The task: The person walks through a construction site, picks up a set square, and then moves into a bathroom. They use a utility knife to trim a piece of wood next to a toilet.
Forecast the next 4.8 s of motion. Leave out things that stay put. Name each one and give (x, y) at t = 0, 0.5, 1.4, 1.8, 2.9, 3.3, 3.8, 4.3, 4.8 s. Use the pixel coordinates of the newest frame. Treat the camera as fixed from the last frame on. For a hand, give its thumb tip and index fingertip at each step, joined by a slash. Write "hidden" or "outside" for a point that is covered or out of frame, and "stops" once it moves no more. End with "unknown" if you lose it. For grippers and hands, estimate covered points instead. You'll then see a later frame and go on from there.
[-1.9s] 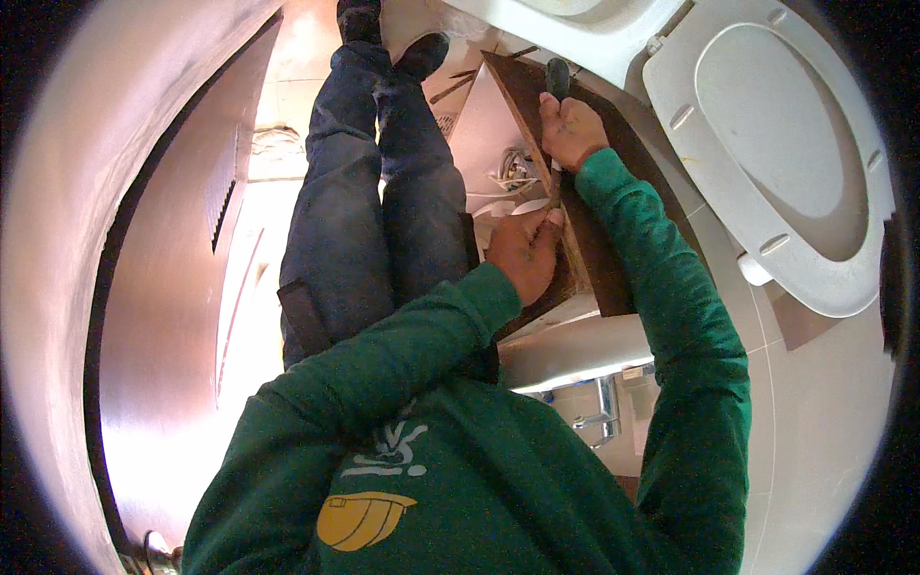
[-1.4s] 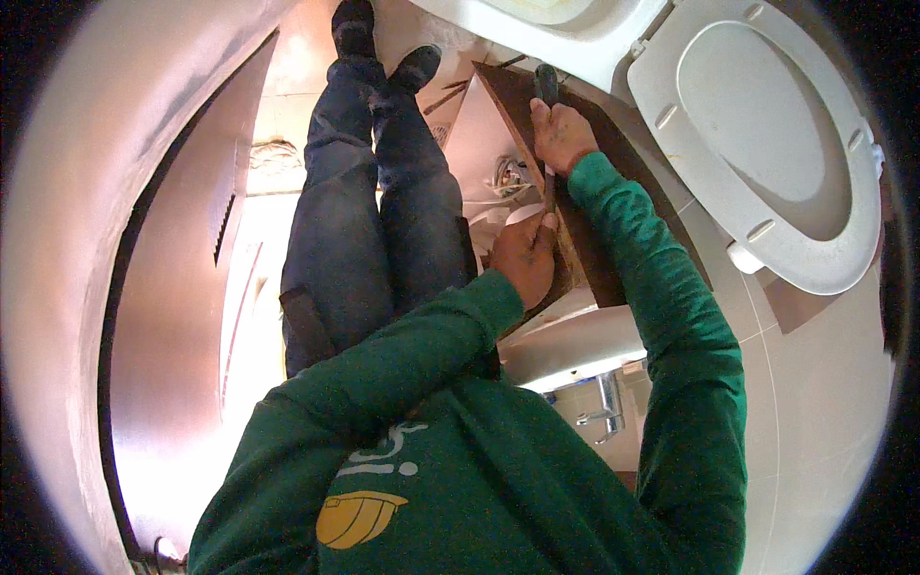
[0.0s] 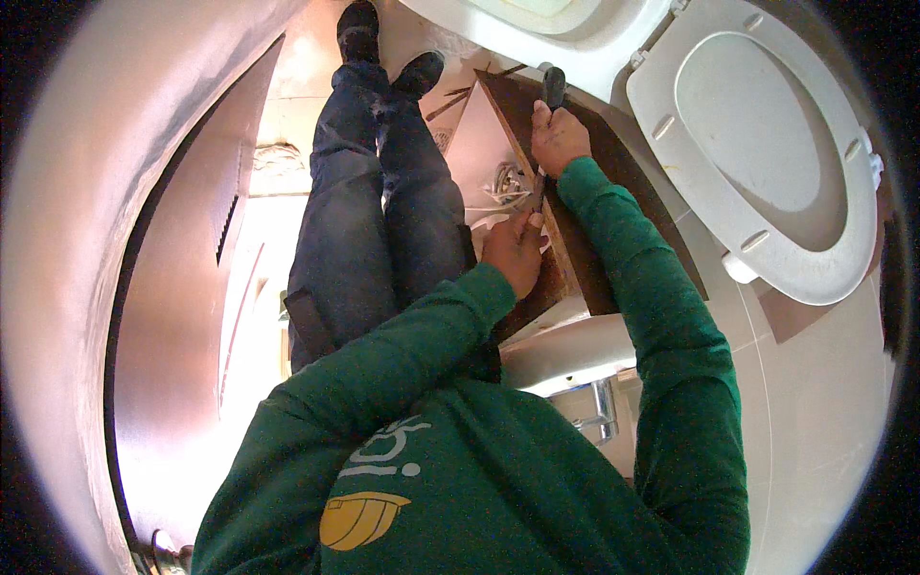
black-handled cutting tool with a long metal blade: (546, 138) (542, 132) (540, 136) (535, 129) (536, 127) (528, 124) (530, 124) (521, 121) (562, 114)
left hand: (535, 216)/(539, 211) (531, 202)/(539, 200) (536, 209)/(537, 202) (535, 186)/(530, 197) (526, 195)/(530, 200) (528, 180)/(527, 191) (522, 182)/(534, 201) (521, 170)/(531, 178) (531, 169)/(519, 165)
right hand: (538, 101)/(548, 129) (531, 95)/(542, 122) (524, 103)/(533, 135) (519, 93)/(533, 124) (524, 94)/(533, 119) (514, 85)/(527, 114) (514, 87)/(529, 115) (507, 75)/(519, 103) (553, 79)/(548, 93)

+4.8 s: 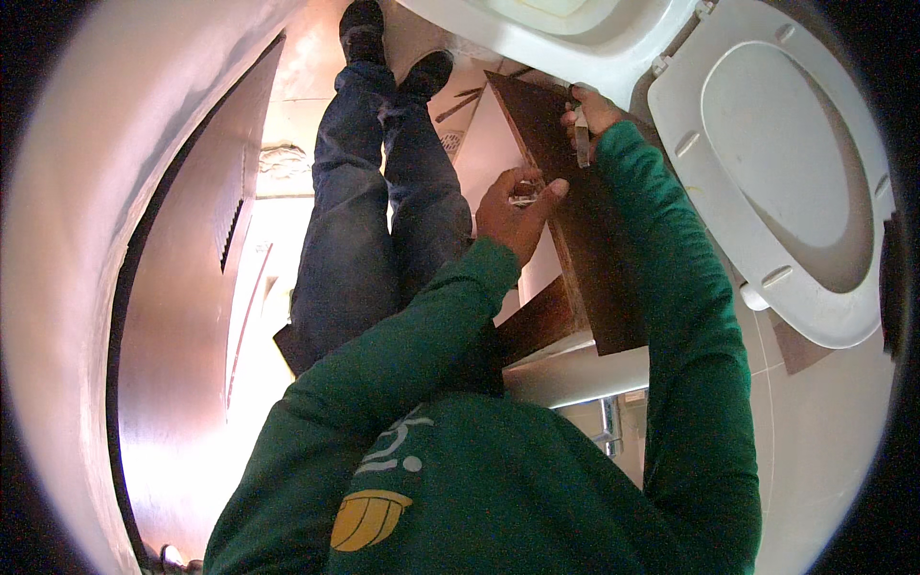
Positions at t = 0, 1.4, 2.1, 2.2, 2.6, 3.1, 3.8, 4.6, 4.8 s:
black-handled cutting tool with a long metal blade: (581, 124) (549, 132) (552, 134) (549, 136) (551, 137) (539, 125) (537, 127) (542, 130) (535, 124)
left hand: (547, 188)/(534, 181) (529, 164)/(526, 166) (528, 160)/(527, 164) (517, 157)/(515, 159) (510, 166)/(503, 162) (535, 172)/(550, 186) (531, 173)/(545, 198) (536, 183)/(553, 198) (530, 172)/(544, 185)
right hand: (571, 86)/(566, 101) (534, 88)/(539, 111) (530, 85)/(536, 110) (530, 85)/(536, 109) (533, 87)/(539, 105) (524, 98)/(538, 97) (521, 80)/(537, 98) (525, 85)/(539, 117) (519, 77)/(534, 97)

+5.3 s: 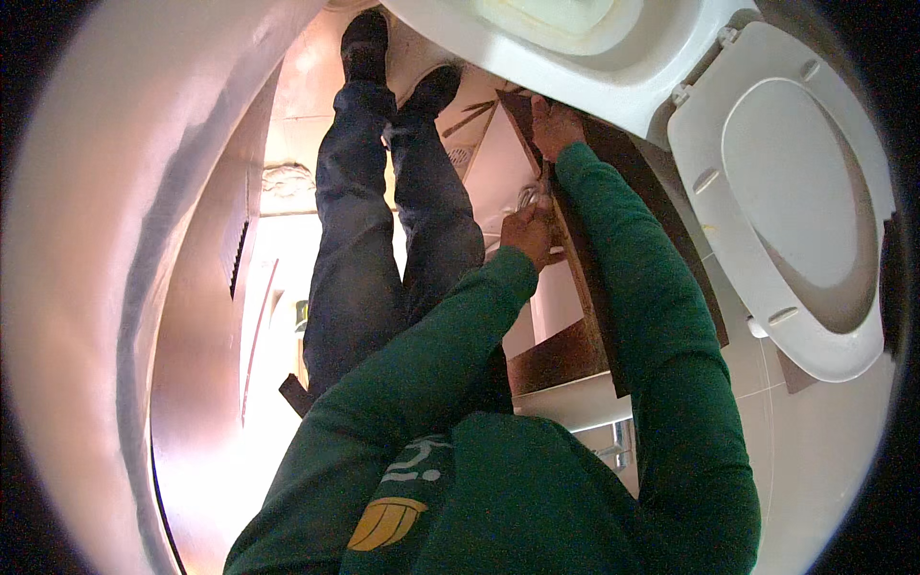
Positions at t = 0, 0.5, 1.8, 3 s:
black-handled cutting tool with a long metal blade: (546, 149) (538, 145) (539, 143) (531, 135)
left hand: (547, 197)/(560, 210) (535, 179)/(550, 192) (533, 180)/(547, 189) (530, 168)/(543, 174)
right hand: (531, 101)/(549, 98) (521, 93)/(527, 73) (530, 101)/(535, 83) (530, 106)/(533, 86)

